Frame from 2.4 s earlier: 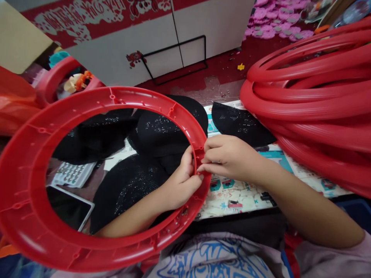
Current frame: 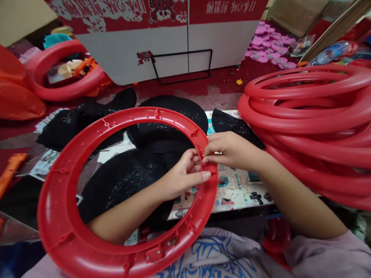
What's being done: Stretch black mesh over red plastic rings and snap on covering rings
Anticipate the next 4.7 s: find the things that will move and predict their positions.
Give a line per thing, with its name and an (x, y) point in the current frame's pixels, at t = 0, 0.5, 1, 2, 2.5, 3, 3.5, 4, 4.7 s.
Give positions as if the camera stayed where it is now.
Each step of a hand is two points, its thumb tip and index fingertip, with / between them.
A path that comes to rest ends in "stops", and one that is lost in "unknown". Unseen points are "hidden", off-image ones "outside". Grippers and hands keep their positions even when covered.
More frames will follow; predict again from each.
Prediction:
red plastic ring with ribbed underside: (128, 193) (124, 182) (131, 182) (126, 185) (127, 186) (137, 184) (129, 185) (123, 180) (137, 182)
left hand: (213, 177)/(208, 156) (210, 180)/(209, 157) (215, 192)/(212, 154) (203, 189)/(209, 167) (213, 186)/(211, 159) (206, 186)/(210, 165) (207, 192)/(212, 162) (208, 197)/(213, 166) (214, 179)/(215, 160)
right hand: (204, 158)/(204, 160) (209, 156)/(207, 159) (209, 164)/(209, 166) (210, 165)/(207, 167) (207, 165)/(205, 169) (210, 166)/(208, 170) (210, 166)/(206, 173) (210, 171)/(212, 177) (208, 170)/(212, 172)

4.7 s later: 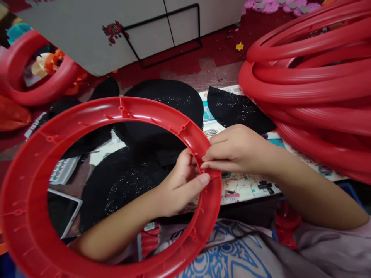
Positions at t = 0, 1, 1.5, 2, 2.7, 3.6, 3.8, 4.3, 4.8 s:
red plastic ring with ribbed underside: (111, 192) (121, 191) (133, 200) (110, 191) (110, 192) (108, 192) (114, 190) (111, 190) (113, 192)
left hand: (209, 176)/(210, 152) (209, 188)/(212, 154) (210, 166)/(209, 155) (204, 184)/(207, 159) (208, 191)/(211, 161) (206, 176)/(203, 152) (204, 185)/(208, 156) (207, 191)/(214, 159) (207, 190)/(210, 154)
right hand: (203, 165)/(209, 165) (205, 158)/(205, 160) (203, 160)/(207, 162) (206, 159)/(206, 161) (208, 157)/(204, 166) (202, 159)/(206, 158) (205, 156)/(210, 156) (207, 154)/(211, 157) (204, 158)/(211, 159)

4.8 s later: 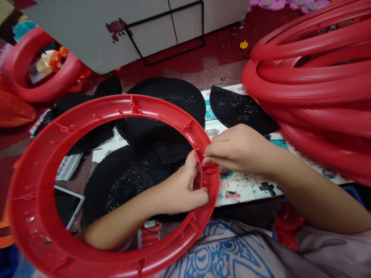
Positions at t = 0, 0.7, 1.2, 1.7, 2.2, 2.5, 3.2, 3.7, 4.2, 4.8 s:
red plastic ring with ribbed underside: (114, 189) (119, 194) (117, 193) (113, 190) (126, 197) (121, 192) (121, 194) (114, 193) (120, 198) (116, 194)
left hand: (208, 189)/(212, 153) (205, 188)/(209, 157) (205, 189)/(209, 158) (206, 191)/(209, 153) (218, 176)/(213, 159) (208, 169)/(208, 157) (207, 174)/(209, 158) (213, 178)/(211, 154) (207, 166)/(199, 148) (204, 179)/(204, 158)
right hand: (206, 157)/(212, 158) (209, 164)/(210, 163) (207, 162)/(212, 163) (208, 160)/(210, 164) (213, 165)/(210, 173) (207, 163)/(206, 168) (206, 152)/(201, 154) (204, 152)/(202, 155) (202, 159)/(201, 163) (202, 152)/(200, 154)

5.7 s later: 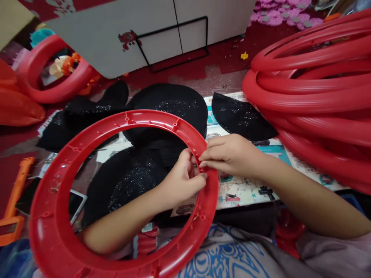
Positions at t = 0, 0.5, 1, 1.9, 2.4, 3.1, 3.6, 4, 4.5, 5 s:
red plastic ring with ribbed underside: (123, 198) (125, 195) (119, 193) (133, 199) (117, 194) (122, 193) (125, 197) (120, 195) (117, 191) (119, 192)
left hand: (211, 176)/(205, 155) (207, 187)/(208, 162) (213, 192)/(210, 152) (215, 175)/(209, 158) (204, 179)/(206, 164) (209, 186)/(210, 162) (214, 176)/(209, 154) (204, 180)/(205, 161) (208, 189)/(210, 168) (210, 191)/(210, 174)
right hand: (201, 162)/(201, 164) (206, 154)/(203, 159) (208, 161)/(206, 164) (204, 167)/(209, 168) (208, 157)/(203, 161) (204, 158)/(204, 161) (202, 158)/(201, 162) (204, 161)/(202, 160) (208, 157)/(204, 161) (208, 158)/(205, 163)

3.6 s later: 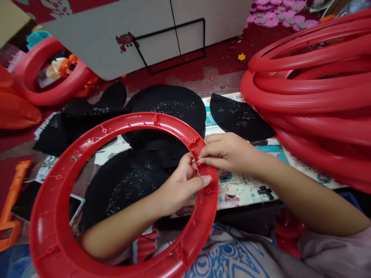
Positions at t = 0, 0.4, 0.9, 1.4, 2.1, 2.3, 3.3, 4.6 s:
red plastic ring with ribbed underside: (124, 199) (119, 197) (116, 193) (118, 194) (123, 195) (123, 194) (110, 193) (128, 200)
left hand: (213, 176)/(208, 154) (204, 181)/(205, 162) (208, 190)/(210, 168) (209, 192)/(209, 174) (210, 192)/(211, 173) (211, 192)/(212, 167) (203, 180)/(202, 157) (206, 174)/(208, 168)
right hand: (201, 159)/(200, 163) (204, 161)/(201, 161) (207, 158)/(203, 162) (207, 159)/(204, 164) (206, 161)/(212, 161) (207, 160)/(211, 159) (203, 163)/(202, 163) (206, 156)/(207, 157)

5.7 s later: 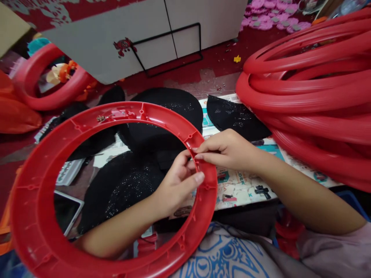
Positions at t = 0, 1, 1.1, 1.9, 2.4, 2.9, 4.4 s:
red plastic ring with ribbed underside: (114, 193) (115, 197) (114, 196) (122, 200) (125, 201) (121, 198) (118, 199)
left hand: (208, 174)/(202, 152) (204, 189)/(207, 166) (206, 192)/(209, 168) (214, 191)/(210, 161) (208, 189)/(208, 165) (211, 197)/(211, 174) (207, 194)/(209, 171)
right hand: (197, 158)/(197, 163) (203, 161)/(200, 166) (204, 166)/(205, 172) (203, 163)/(204, 167) (203, 173)/(205, 174) (204, 166)/(207, 170) (201, 162)/(202, 166)

